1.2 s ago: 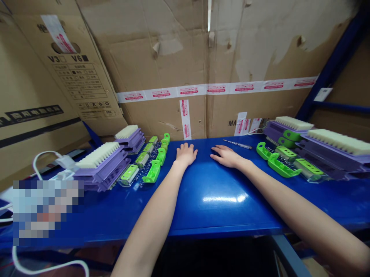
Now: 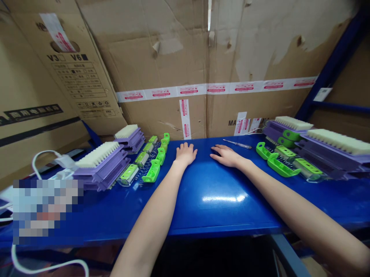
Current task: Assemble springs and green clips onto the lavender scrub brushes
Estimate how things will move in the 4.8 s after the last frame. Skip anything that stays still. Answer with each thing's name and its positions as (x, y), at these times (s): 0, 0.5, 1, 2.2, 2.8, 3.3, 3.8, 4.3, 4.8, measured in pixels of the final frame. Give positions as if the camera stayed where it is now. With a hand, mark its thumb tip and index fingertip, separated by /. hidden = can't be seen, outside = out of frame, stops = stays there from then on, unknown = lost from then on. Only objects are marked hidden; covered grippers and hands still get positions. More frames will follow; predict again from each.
lavender scrub brush with white bristles: (337, 150) (337, 150) (337, 150) hidden (306, 121) (216, 150) (217, 148) (206, 147) (201, 144)
left hand: (196, 150)/(192, 147) (196, 150)/(193, 147) (196, 150)/(193, 147) (196, 149)/(192, 147) (196, 150)/(192, 147) (197, 150)/(192, 147) (196, 150)/(192, 147) (198, 139)/(194, 137) (200, 150)/(199, 138)
right hand: (210, 155)/(211, 147) (213, 154)/(213, 146) (252, 126)/(254, 122) unknown

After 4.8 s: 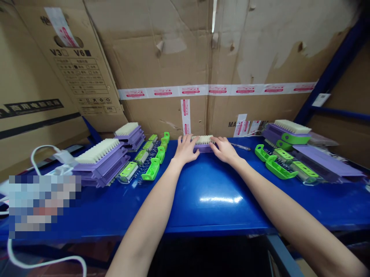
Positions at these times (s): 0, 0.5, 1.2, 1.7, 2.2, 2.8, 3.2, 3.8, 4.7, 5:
green plastic clip: (262, 153) (262, 153) (262, 153) (262, 153) (262, 153) hidden hidden hidden (214, 153) (213, 153)
right hand: (211, 143)/(210, 139) (216, 147)/(214, 142) (215, 150)/(214, 146) (215, 150)/(214, 146) (215, 151)/(213, 147) (252, 142)/(255, 140) (253, 147)/(255, 144) (252, 142)/(251, 140) (219, 146)/(218, 147) (217, 148)/(216, 150)

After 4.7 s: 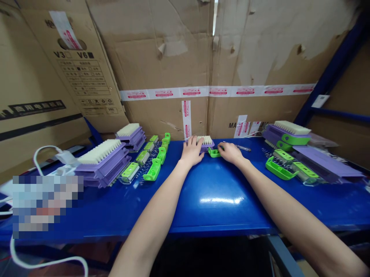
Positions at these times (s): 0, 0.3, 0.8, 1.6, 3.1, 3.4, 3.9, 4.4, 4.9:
green plastic clip: (214, 153) (214, 154) (214, 154) (216, 155) (216, 146) (215, 146) stops

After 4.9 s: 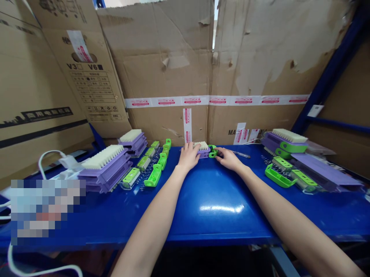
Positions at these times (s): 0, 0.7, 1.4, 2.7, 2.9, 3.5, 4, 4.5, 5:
left hand: (199, 155)/(200, 146) (202, 156)/(203, 148) (210, 162)/(201, 145) (208, 161)/(202, 141) (209, 161)/(201, 145) (210, 162)/(207, 143) (209, 162)/(205, 147) (213, 160)/(204, 143) (211, 162)/(204, 148)
right hand: (216, 157)/(213, 149) (213, 156)/(213, 147) (214, 152)/(214, 147) (216, 150)/(216, 143) (216, 149)/(215, 146) (214, 150)/(213, 145) (213, 150)/(212, 146) (213, 146)/(213, 144) (211, 148)/(211, 145)

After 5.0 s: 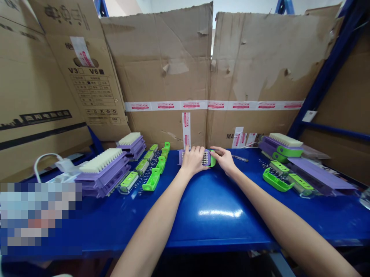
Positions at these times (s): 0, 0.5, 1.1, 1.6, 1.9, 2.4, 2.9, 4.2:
left hand: (209, 166)/(203, 152) (208, 164)/(203, 150) (210, 163)/(207, 148) (215, 168)/(212, 152) (212, 167)/(208, 149) stops

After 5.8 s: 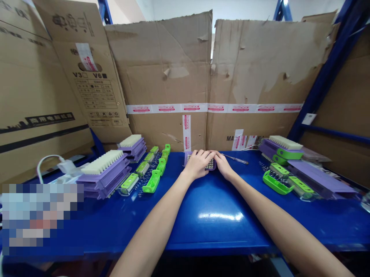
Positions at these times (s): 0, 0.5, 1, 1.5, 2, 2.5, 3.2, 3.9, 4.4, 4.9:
left hand: (207, 168)/(216, 153) (209, 167)/(213, 153) (209, 168)/(206, 150) (207, 168)/(205, 153) stops
right hand: (211, 153)/(206, 152) (212, 152)/(207, 152) (214, 151)/(210, 151) (207, 158)/(208, 151) stops

